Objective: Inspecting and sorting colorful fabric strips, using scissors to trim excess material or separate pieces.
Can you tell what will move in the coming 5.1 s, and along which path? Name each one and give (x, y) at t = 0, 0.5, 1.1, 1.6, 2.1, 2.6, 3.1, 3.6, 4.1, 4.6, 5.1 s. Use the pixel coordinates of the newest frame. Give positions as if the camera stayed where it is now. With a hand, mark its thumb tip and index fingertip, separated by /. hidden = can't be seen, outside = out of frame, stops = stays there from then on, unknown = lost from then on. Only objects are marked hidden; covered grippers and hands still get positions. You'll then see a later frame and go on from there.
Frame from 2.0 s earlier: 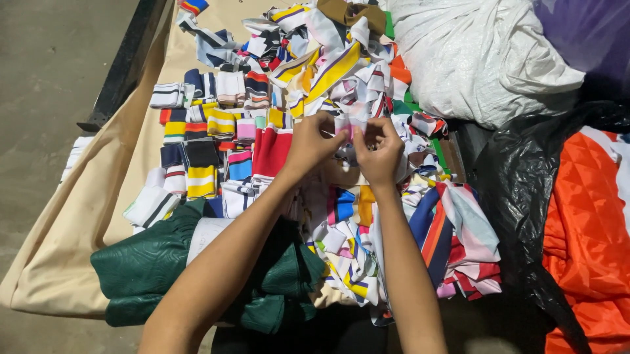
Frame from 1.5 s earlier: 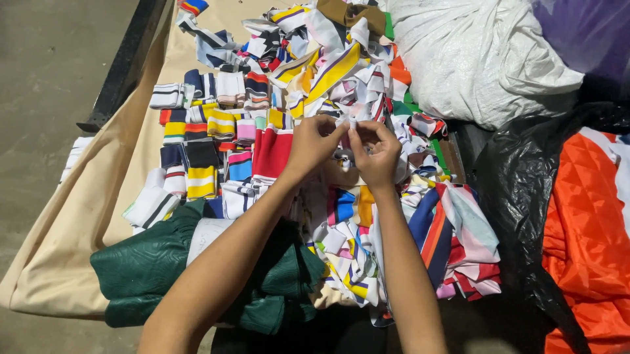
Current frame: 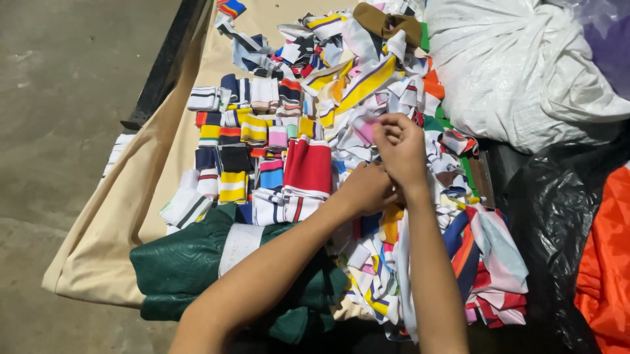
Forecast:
small pink and white fabric strip: (366, 132) (305, 130) (301, 133) (307, 135) stops
navy, orange and white fabric strip: hidden hidden hidden hidden hidden (397, 168) (369, 172) (393, 177) (403, 161) (401, 162) (371, 167)
left hand: (399, 194)/(387, 196) (387, 204)/(382, 189) (384, 206)/(378, 197) (397, 196)/(388, 185) (387, 182)/(386, 170) (392, 141)/(390, 162) (375, 136)/(370, 126) (409, 167)/(401, 150) (408, 176)/(401, 158) (407, 149)/(401, 171) (377, 126)/(396, 133)
right hand: (371, 125)/(375, 119) (304, 121)/(300, 123) (297, 129)/(297, 121) (349, 103)/(349, 110) (399, 166)/(402, 163) (417, 149)/(408, 149) (397, 182)/(378, 179) (419, 151)/(404, 157) (419, 151)/(414, 155) (405, 168)/(410, 159) (369, 202)/(370, 200)

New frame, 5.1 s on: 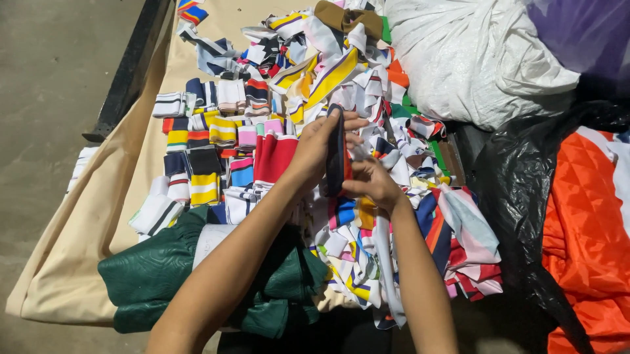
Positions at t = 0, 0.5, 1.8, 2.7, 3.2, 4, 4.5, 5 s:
navy, orange and white fabric strip: (338, 152) (373, 152) (353, 141) (362, 146) (366, 153) (350, 159) stops
left hand: (337, 110)/(358, 116) (367, 143)/(360, 164) (342, 128)/(355, 120) (358, 145)/(366, 137) (369, 146)/(371, 147) (357, 131)/(355, 131) (361, 133)/(355, 142) (361, 133)/(354, 136)
right hand: (340, 188)/(341, 185) (394, 129)/(390, 140) (373, 141)/(372, 137) (373, 136)/(374, 124) (386, 137)/(374, 149) (357, 146)/(358, 154) (368, 145)/(367, 159) (363, 145)/(362, 155)

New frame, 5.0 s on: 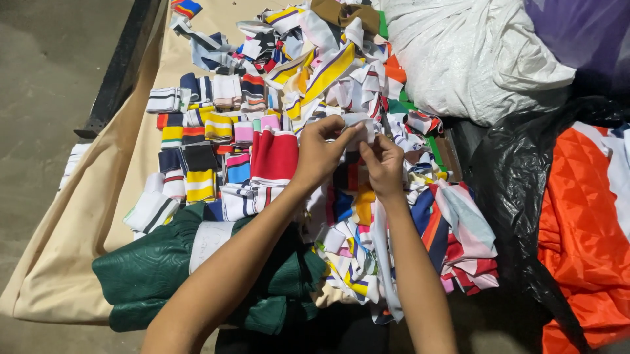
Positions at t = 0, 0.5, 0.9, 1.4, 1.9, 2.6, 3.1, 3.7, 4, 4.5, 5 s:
navy, orange and white fabric strip: (351, 155) (347, 146) (348, 150) (355, 152) (355, 149) (363, 155) (362, 156) (363, 157) (367, 157) (369, 155) (368, 161)
left hand: (360, 129)/(352, 132) (339, 110)/(323, 89) (333, 108)/(324, 84) (348, 137)/(355, 99) (352, 141)/(355, 86) (373, 135)/(367, 133) (368, 137)/(366, 132) (375, 145)/(372, 129) (369, 146)/(360, 124) (372, 154)/(367, 154) (372, 155)/(385, 112)
right hand: (362, 142)/(360, 152) (361, 149)/(354, 162) (363, 144)/(354, 148) (358, 138)/(359, 128) (363, 137)/(374, 128) (375, 134)/(386, 124) (375, 134)/(384, 122) (376, 133)/(384, 128) (385, 130)/(391, 125) (387, 130)/(394, 124) (384, 123)/(394, 119)

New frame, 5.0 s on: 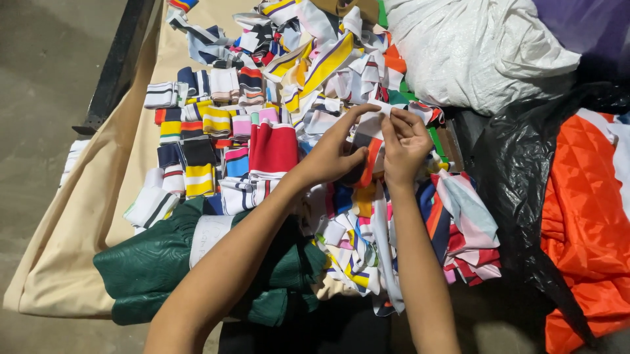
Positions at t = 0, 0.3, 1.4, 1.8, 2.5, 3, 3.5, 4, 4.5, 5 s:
navy, orange and white fabric strip: (367, 152) (363, 151) (359, 178) (355, 177) (358, 172) (353, 174) (345, 168) (342, 170) (333, 166) (336, 168)
large scissors with wrapped handles: hidden hidden hidden hidden (418, 138) (363, 116) (348, 110) (343, 108) (327, 104) (327, 105)
wide white fabric scrap: hidden hidden (399, 156) (397, 150) (454, 132) (392, 138) (383, 164) (442, 161) (406, 158) hidden
left hand: (371, 147)/(384, 102) (361, 139)/(377, 119) (355, 186)/(379, 171) (355, 184)/(379, 164) (374, 145)/(387, 147) (389, 159)/(382, 149) (362, 145)/(355, 132) (357, 141)/(351, 121) (340, 133)/(334, 113) (343, 135)/(335, 117)
right hand: (383, 114)/(394, 109) (400, 105)/(398, 103) (392, 172)/(409, 164) (390, 166)/(408, 167) (462, 144)/(471, 143) (410, 154)/(400, 160) (374, 162)/(396, 137) (468, 161)/(451, 158) (410, 151)/(418, 154) (377, 139)/(378, 135)

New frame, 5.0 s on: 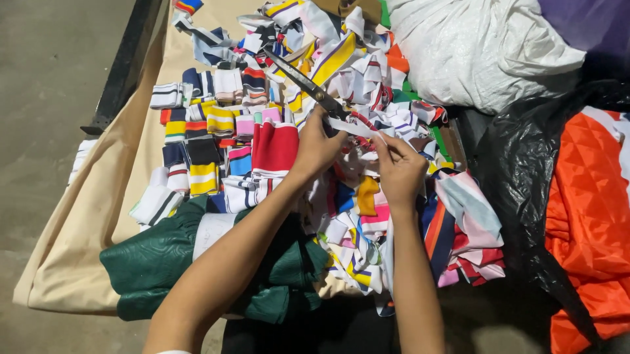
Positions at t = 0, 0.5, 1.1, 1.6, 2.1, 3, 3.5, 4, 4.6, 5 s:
navy, orange and white fabric strip: (337, 165) (332, 161) (342, 168) (343, 167) (332, 162) (333, 163) (334, 138) (338, 139) (337, 123) (329, 121)
large scissors with wrapped handles: (328, 102) (315, 97) (335, 104) (334, 102) (331, 100) (332, 101) (395, 106) (401, 133) (391, 148) (381, 156)
thin white fabric strip: (352, 127) (384, 123) (363, 127) (396, 131) hidden hidden hidden hidden hidden hidden
left hand: (343, 132)/(335, 114) (333, 122)/(319, 103) (350, 134)/(337, 112) (348, 135)/(335, 111) (344, 129)/(329, 104) (346, 131)/(331, 103) (336, 116)/(334, 91) (350, 102)/(343, 93) (336, 95)/(336, 78) (326, 93)/(324, 65)
right hand: (377, 136)/(378, 131) (450, 139)/(453, 137) (386, 135)/(384, 136) (460, 143)/(455, 144) (387, 154)/(379, 138) (355, 151)/(354, 125) (364, 152)/(370, 135) (406, 182)/(388, 166) (410, 198)/(389, 186) (402, 201)/(386, 194)

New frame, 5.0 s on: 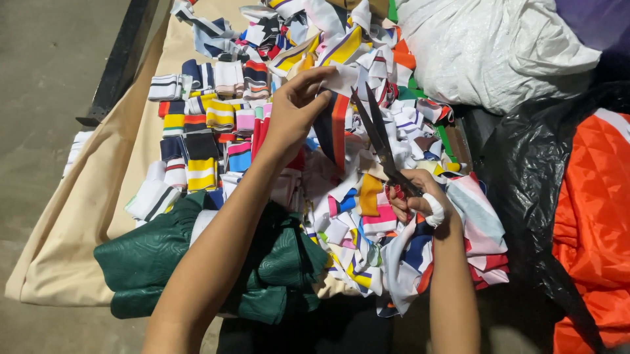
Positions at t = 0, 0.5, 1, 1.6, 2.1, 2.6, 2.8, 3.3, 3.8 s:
navy, orange and white fabric strip: (334, 123) (331, 140) (330, 147) stops
left hand: (332, 93)/(330, 64) (348, 116)/(346, 78) (345, 125)/(352, 89) (349, 130)/(355, 93) (347, 132)/(354, 97) (349, 131)/(353, 96) (352, 130)/(356, 93) (352, 130)/(354, 93) (350, 129)/(356, 99)

